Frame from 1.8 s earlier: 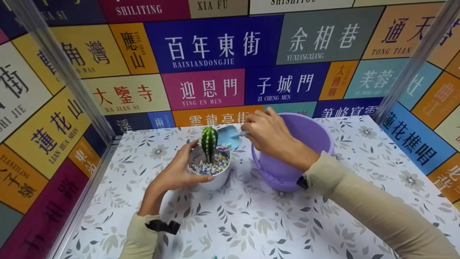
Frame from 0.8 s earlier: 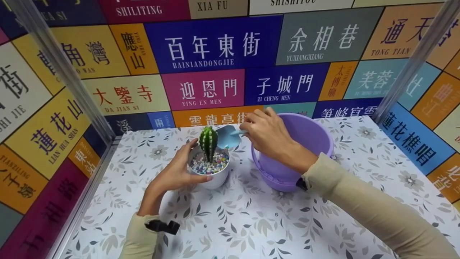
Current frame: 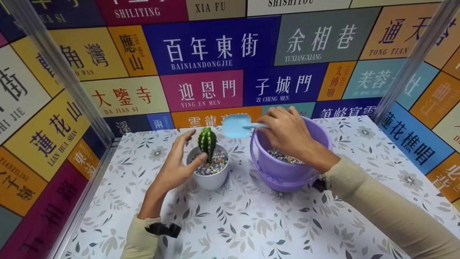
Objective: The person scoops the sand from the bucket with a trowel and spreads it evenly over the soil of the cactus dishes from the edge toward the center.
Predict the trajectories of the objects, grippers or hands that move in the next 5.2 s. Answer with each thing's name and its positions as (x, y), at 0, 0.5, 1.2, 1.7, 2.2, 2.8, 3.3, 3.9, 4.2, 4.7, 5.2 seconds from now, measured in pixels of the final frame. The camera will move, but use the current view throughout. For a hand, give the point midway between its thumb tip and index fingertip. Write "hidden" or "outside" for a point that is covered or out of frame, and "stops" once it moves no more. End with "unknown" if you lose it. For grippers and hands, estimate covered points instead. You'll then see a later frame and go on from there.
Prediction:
light blue trowel: (239, 126) (269, 120) (283, 141) (283, 146) (281, 153) (282, 156) (282, 155) (281, 149) (282, 145) (283, 142) (280, 137)
left hand: (206, 139) (216, 134) (260, 146) (271, 141) (269, 140) (269, 140) (269, 139) (269, 139) (268, 139) (269, 139) (260, 131)
right hand: (262, 123) (293, 120) (304, 133) (296, 137) (296, 147) (298, 152) (297, 152) (300, 144) (304, 141) (308, 138) (304, 134)

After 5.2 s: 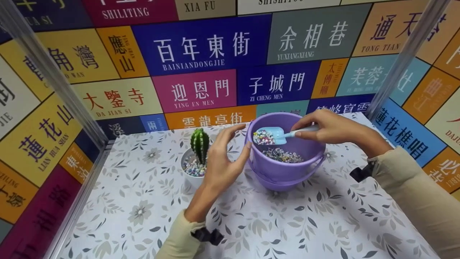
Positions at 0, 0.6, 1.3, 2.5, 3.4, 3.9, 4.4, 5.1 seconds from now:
light blue trowel: (273, 136) (257, 137) (237, 141) (230, 140) (229, 141) (226, 142) stops
left hand: (252, 131) (208, 122) (204, 151) (205, 157) stops
right hand: (297, 133) (281, 133) (260, 136) (249, 134) (248, 133) (246, 134) (245, 136) (243, 136)

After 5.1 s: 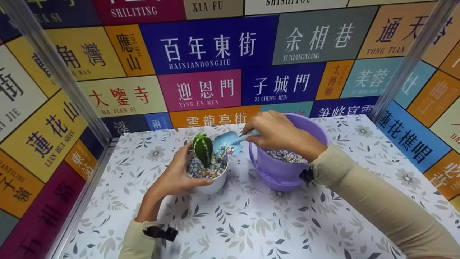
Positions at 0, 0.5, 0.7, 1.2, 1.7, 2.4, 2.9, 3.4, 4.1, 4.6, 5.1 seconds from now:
light blue trowel: (229, 142) (227, 140) (227, 140) (227, 139) (227, 139) (223, 137) (221, 137) (219, 138) (225, 133) (246, 121) (271, 125)
left hand: (207, 157) (212, 158) (212, 159) (210, 160) (211, 161) (206, 160) (202, 159) (202, 159) (201, 159) (192, 143) (189, 137)
right hand: (248, 136) (246, 134) (246, 134) (246, 133) (245, 133) (242, 132) (241, 132) (239, 132) (246, 129) (268, 124) (295, 128)

